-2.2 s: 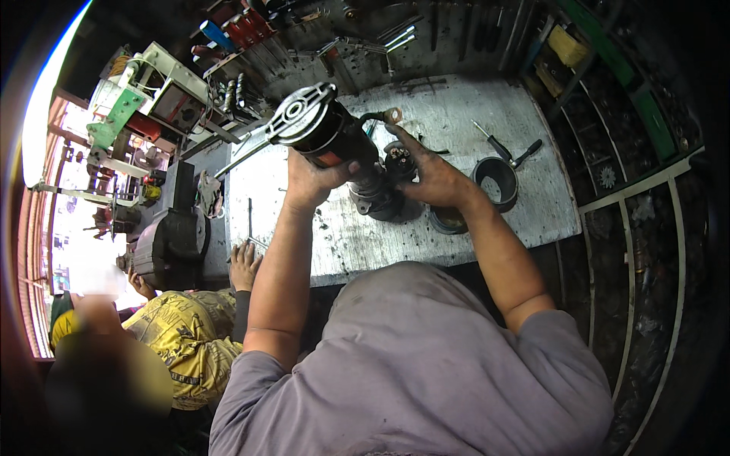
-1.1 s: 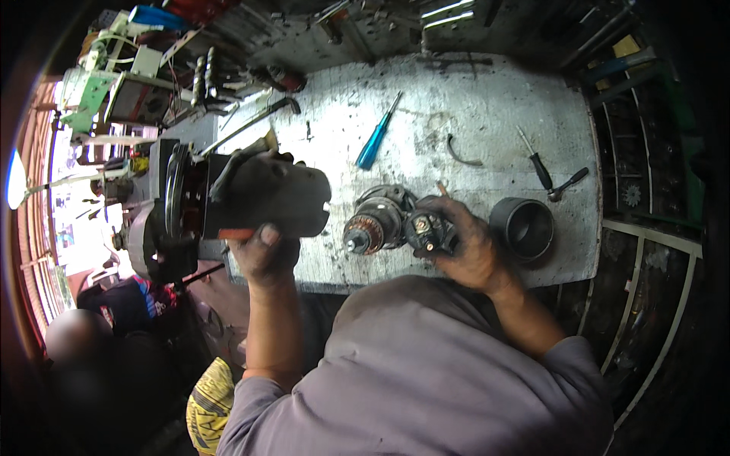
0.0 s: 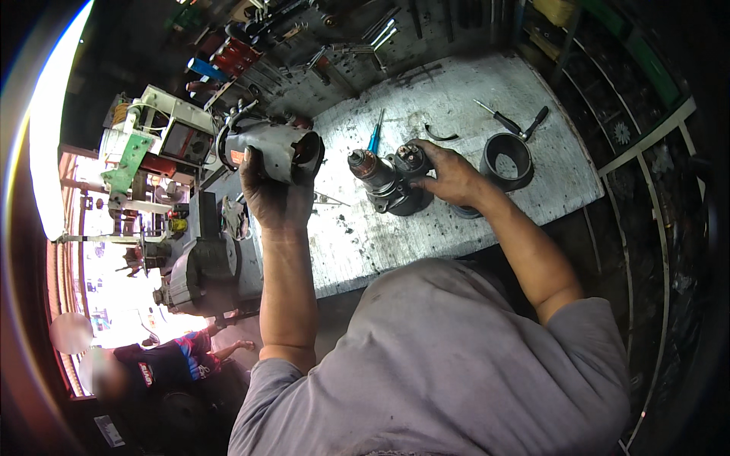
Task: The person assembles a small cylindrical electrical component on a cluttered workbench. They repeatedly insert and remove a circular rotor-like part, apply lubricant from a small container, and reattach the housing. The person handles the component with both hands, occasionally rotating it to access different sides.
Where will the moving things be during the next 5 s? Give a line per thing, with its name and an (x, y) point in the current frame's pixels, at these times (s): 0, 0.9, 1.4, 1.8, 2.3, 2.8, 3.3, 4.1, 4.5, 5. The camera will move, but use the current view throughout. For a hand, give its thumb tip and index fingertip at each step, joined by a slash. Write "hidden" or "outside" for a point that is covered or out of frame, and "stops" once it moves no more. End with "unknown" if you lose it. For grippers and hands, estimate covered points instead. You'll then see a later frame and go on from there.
black cylindrical motor housing: (279, 153) (348, 154) (354, 159) (367, 166) (361, 164) (329, 168) (338, 130) (371, 178) (363, 179) (364, 178)
silver metal end cap: (230, 137) (310, 135) (325, 138) (346, 144) (334, 145) (289, 164) (319, 95) (344, 160) (338, 163) (339, 163)
left hand: (244, 156)/(264, 125) (374, 170)/(348, 138) (376, 177)/(357, 145) (386, 180)/(373, 154) (381, 184)/(366, 154) (364, 175)/(326, 140) (368, 150)/(343, 98) (386, 178)/(354, 146) (378, 193)/(365, 159) (390, 182)/(368, 162)
right hand: (414, 182)/(411, 143) (413, 182)/(410, 143) (414, 182)/(412, 142) (415, 184)/(410, 142) (417, 185)/(412, 142) (383, 199)/(361, 115) (344, 156)/(296, 48) (367, 166)/(315, 140) (366, 176)/(321, 144) (365, 171)/(318, 147)

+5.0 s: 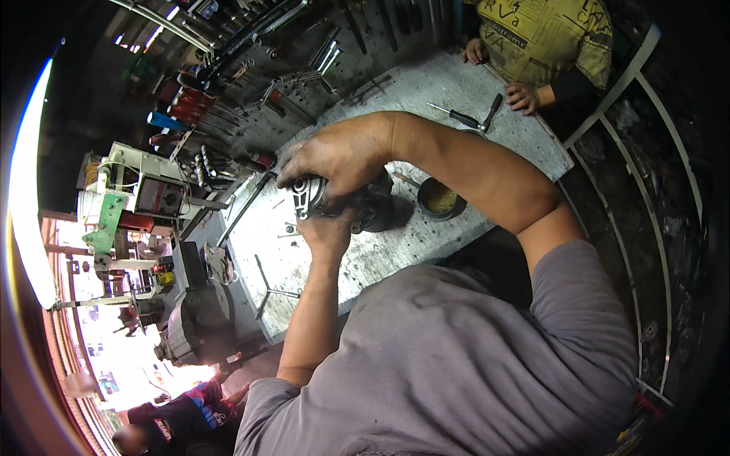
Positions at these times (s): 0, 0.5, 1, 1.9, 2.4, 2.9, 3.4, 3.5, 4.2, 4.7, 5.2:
silver metal end cap: (306, 194) (301, 183) (289, 187) (295, 185) (296, 183) (303, 179) (313, 184) stops
left hand: (359, 202)/(334, 186) (354, 200)/(334, 182) (354, 190)/(317, 170) (350, 197)/(305, 178) (350, 203)/(316, 176) (335, 222)/(334, 179) (330, 226)/(290, 170) (325, 228)/(287, 168) (330, 207)/(318, 148) (315, 210)/(294, 198) (335, 204)/(318, 192)
right hand: (330, 197)/(282, 182) (339, 174)/(287, 146) (374, 195)/(356, 159) (379, 197)/(362, 160) (380, 196)/(363, 158) (380, 198)/(364, 157) (382, 181)/(371, 140) (381, 180)/(368, 138) (369, 192)/(356, 156) (349, 193)/(321, 147) (343, 182)/(293, 164)

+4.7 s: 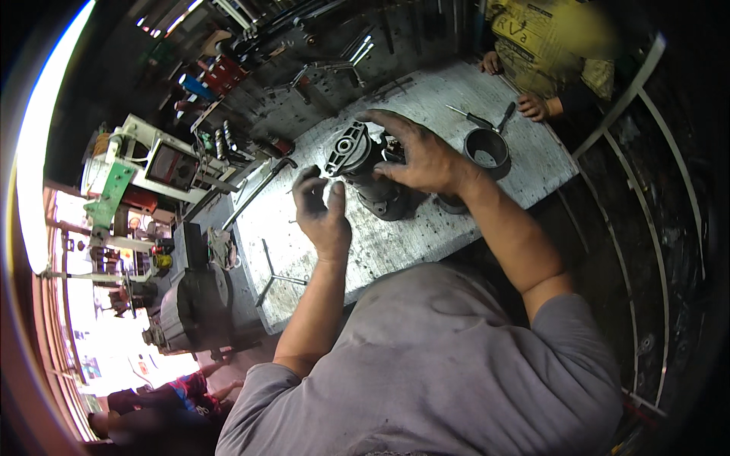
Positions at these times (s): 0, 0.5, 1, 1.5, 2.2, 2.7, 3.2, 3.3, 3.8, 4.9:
silver metal end cap: (347, 149) (347, 152) (343, 152) (346, 147) (349, 133) (370, 112) (358, 106) (354, 107) (364, 141) (375, 151)
round brush holder with copper brushes: hidden hidden hidden hidden (354, 141) (368, 125) (360, 113) (357, 114) (368, 145) (377, 153)
left hand: (343, 182)/(321, 171) (363, 178)/(347, 166) (364, 174)/(339, 158) (356, 171)/(320, 148) (350, 152)/(346, 145) (354, 152)/(353, 115) (339, 134)/(342, 120) (336, 135)/(341, 124) (347, 168)/(350, 156) (360, 179)/(359, 165)
right hand: (379, 169)/(358, 120) (375, 156)/(328, 135) (371, 156)/(330, 138) (372, 143)/(325, 124) (358, 129)/(344, 122) (381, 119)/(359, 96) (378, 72)/(347, 103) (380, 74)/(345, 109) (389, 105)/(355, 144) (399, 118)/(371, 149)

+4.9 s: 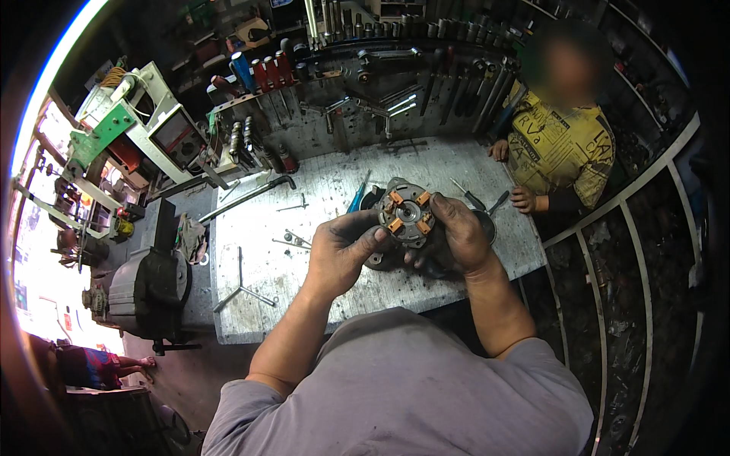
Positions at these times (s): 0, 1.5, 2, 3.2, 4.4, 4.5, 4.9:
silver metal end cap: (406, 212) (393, 211) (395, 218) (397, 220) (334, 268) (333, 269) (348, 265)
round brush holder with copper brushes: (407, 214) (394, 215) (395, 221) (401, 225) (348, 268) (348, 270) (359, 270)
left hand: (387, 233)/(383, 218) (379, 213)/(369, 185) (385, 223)/(375, 197) (373, 224)/(377, 194) (349, 298)/(333, 239) (345, 301)/(332, 241) (364, 297)/(332, 221)
right hand: (438, 193)/(403, 209) (400, 234)/(388, 207) (408, 238)/(396, 209) (415, 228)/(402, 198) (369, 298)/(351, 254) (365, 302)/(345, 259) (350, 302)/(347, 228)

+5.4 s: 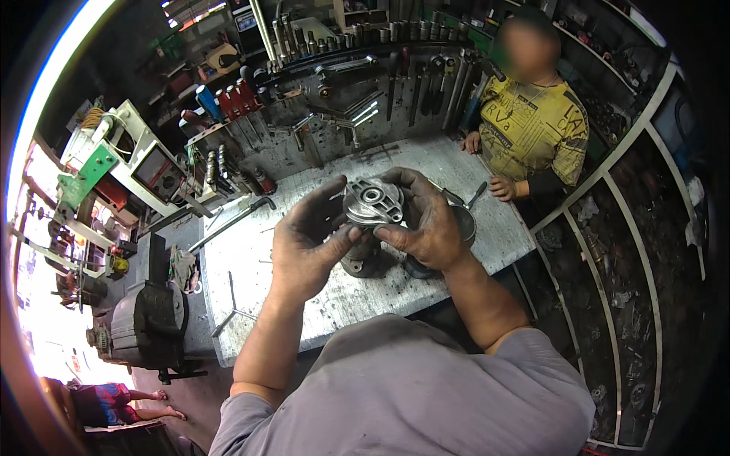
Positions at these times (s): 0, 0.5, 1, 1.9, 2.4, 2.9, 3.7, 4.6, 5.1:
silver metal end cap: (373, 202) (347, 264) (329, 292) (346, 301) (345, 297) (352, 294) (332, 289) (326, 291) (338, 303)
round brush holder with copper brushes: (340, 271) (348, 264) (330, 288) (346, 298) (355, 295) (366, 293) (368, 275) (338, 293) (357, 296)
left hand: (360, 231)/(337, 181) (305, 270)/(350, 238) (282, 282)/(333, 268) (305, 293)/(345, 277) (365, 317)/(345, 271) (369, 319)/(354, 267) (334, 310)/(330, 266) (317, 315)/(333, 268) (319, 318)/(342, 272)
right hand: (377, 234)/(382, 172) (356, 304)/(349, 232) (365, 302)/(358, 258) (377, 310)/(366, 278) (361, 320)/(352, 271) (371, 315)/(363, 265) (366, 300)/(365, 252) (343, 318)/(339, 265) (365, 322)/(357, 271)

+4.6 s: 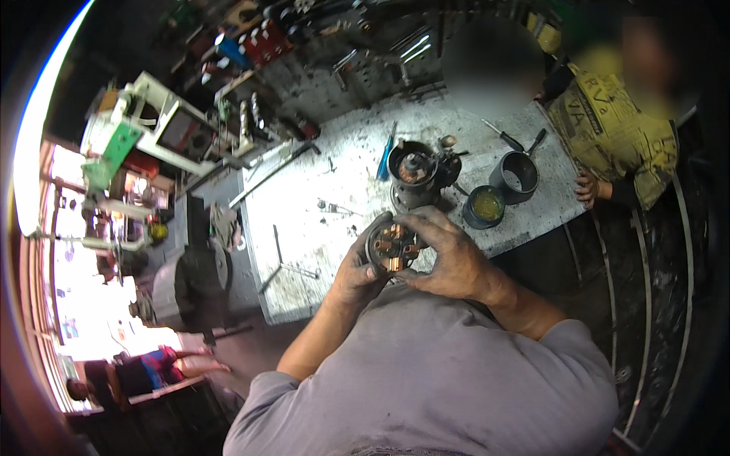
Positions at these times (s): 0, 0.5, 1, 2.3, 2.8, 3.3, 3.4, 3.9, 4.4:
silver metal end cap: (382, 245) (396, 259) (403, 262) (406, 259) (411, 260) (397, 245) (400, 232) (423, 182) (430, 120)
round brush holder with copper brushes: (396, 247) (418, 252) (418, 256) (415, 262) (415, 261) (410, 246) (412, 237) (422, 190) (432, 137)
left hand: (373, 275)/(389, 218) (376, 279)/(399, 222) (365, 269)/(414, 232) (385, 273)/(418, 228) (396, 273)/(420, 227) (403, 248)/(384, 214) (386, 243)/(381, 211) (392, 171)/(388, 153) (404, 125)/(401, 109)
right hand: (401, 275)/(397, 217) (425, 281)/(419, 224) (432, 276)/(408, 226) (433, 284)/(417, 229) (424, 288)/(415, 231) (409, 277)/(409, 220) (417, 261)/(416, 208) (434, 226)/(436, 135) (457, 122)/(432, 124)

